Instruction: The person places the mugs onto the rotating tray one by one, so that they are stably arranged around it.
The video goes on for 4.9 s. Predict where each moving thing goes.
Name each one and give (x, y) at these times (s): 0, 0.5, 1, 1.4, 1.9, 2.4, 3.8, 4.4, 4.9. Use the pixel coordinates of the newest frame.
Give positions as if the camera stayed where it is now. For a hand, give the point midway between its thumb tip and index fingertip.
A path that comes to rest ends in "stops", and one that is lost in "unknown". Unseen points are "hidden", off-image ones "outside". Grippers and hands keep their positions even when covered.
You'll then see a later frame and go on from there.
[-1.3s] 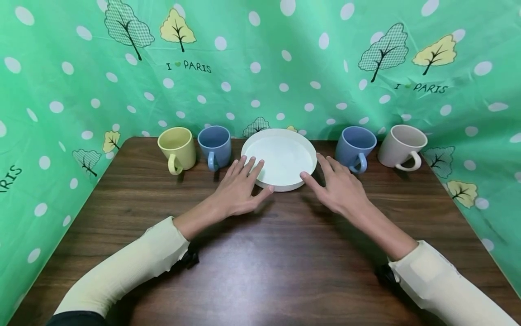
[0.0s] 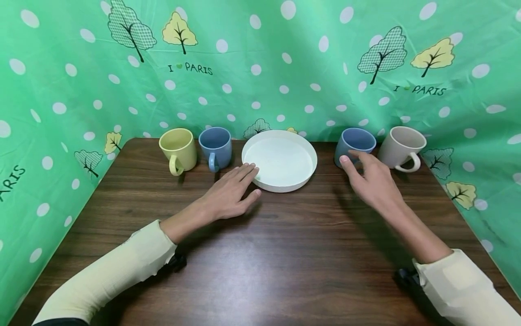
blue mug: (355, 148) (355, 148) (355, 148) (355, 149) (355, 149) (355, 149) (345, 142) (336, 139) (323, 139)
right hand: (355, 153) (371, 156) (368, 160) (364, 162) (364, 162) (364, 166) (359, 162) (354, 158) (342, 160)

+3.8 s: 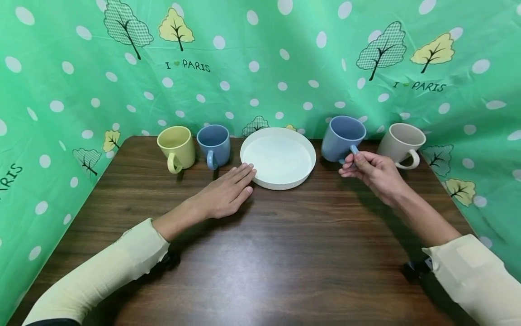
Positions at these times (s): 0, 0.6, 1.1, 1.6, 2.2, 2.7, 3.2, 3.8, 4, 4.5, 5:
blue mug: (344, 139) (334, 136) (321, 136) (307, 141) (297, 147) (290, 152) (284, 156) stops
right hand: (358, 159) (352, 156) (341, 157) (327, 161) (317, 166) (311, 171) (307, 174) (310, 165) stops

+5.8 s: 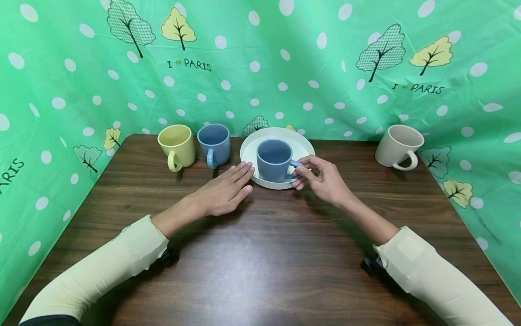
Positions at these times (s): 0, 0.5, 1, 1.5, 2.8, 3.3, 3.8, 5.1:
right hand: (304, 169) (303, 171) (304, 171) (326, 163) (383, 151) (403, 149) (419, 150) (421, 157)

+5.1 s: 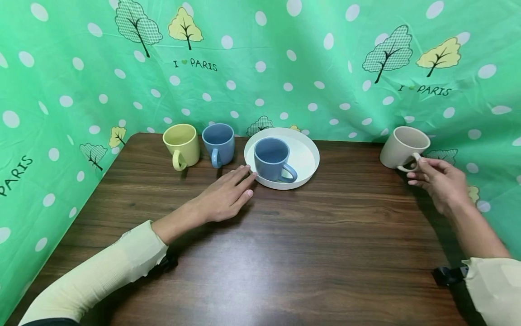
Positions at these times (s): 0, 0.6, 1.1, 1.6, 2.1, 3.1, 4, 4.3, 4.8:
light gray mug: (405, 148) (405, 148) (405, 148) (404, 149) (402, 149) (383, 148) (362, 148) (360, 150) (358, 150)
right hand: (427, 159) (423, 161) (418, 164) (419, 165) (417, 164) (399, 165) (381, 167) (379, 169) (377, 170)

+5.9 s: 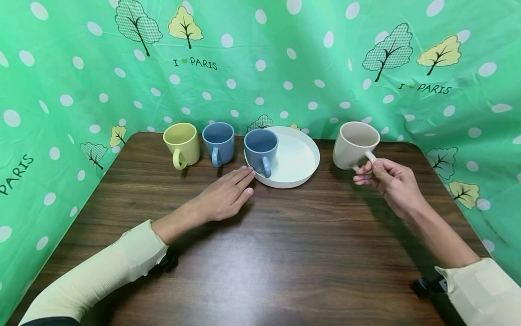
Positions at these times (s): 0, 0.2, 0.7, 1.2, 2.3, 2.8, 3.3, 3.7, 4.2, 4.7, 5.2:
light gray mug: (356, 146) (355, 146) (353, 145) (351, 144) (344, 141) (337, 141) (331, 140) (325, 141) (317, 143) (309, 147) (301, 153)
right hand: (377, 167) (377, 167) (374, 166) (373, 164) (368, 161) unknown

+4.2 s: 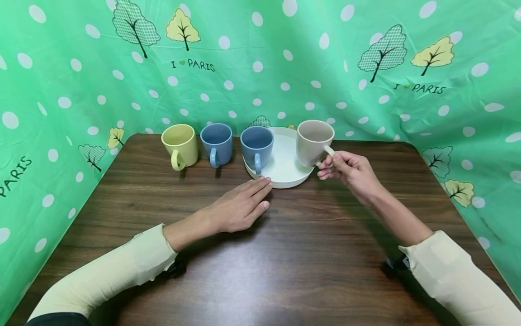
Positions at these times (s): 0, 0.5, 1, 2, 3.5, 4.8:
light gray mug: (314, 143) (306, 147) (299, 153) (297, 153) (285, 160) (278, 161)
right hand: (337, 160) (329, 164) (324, 167) (325, 157) (316, 164) (312, 166)

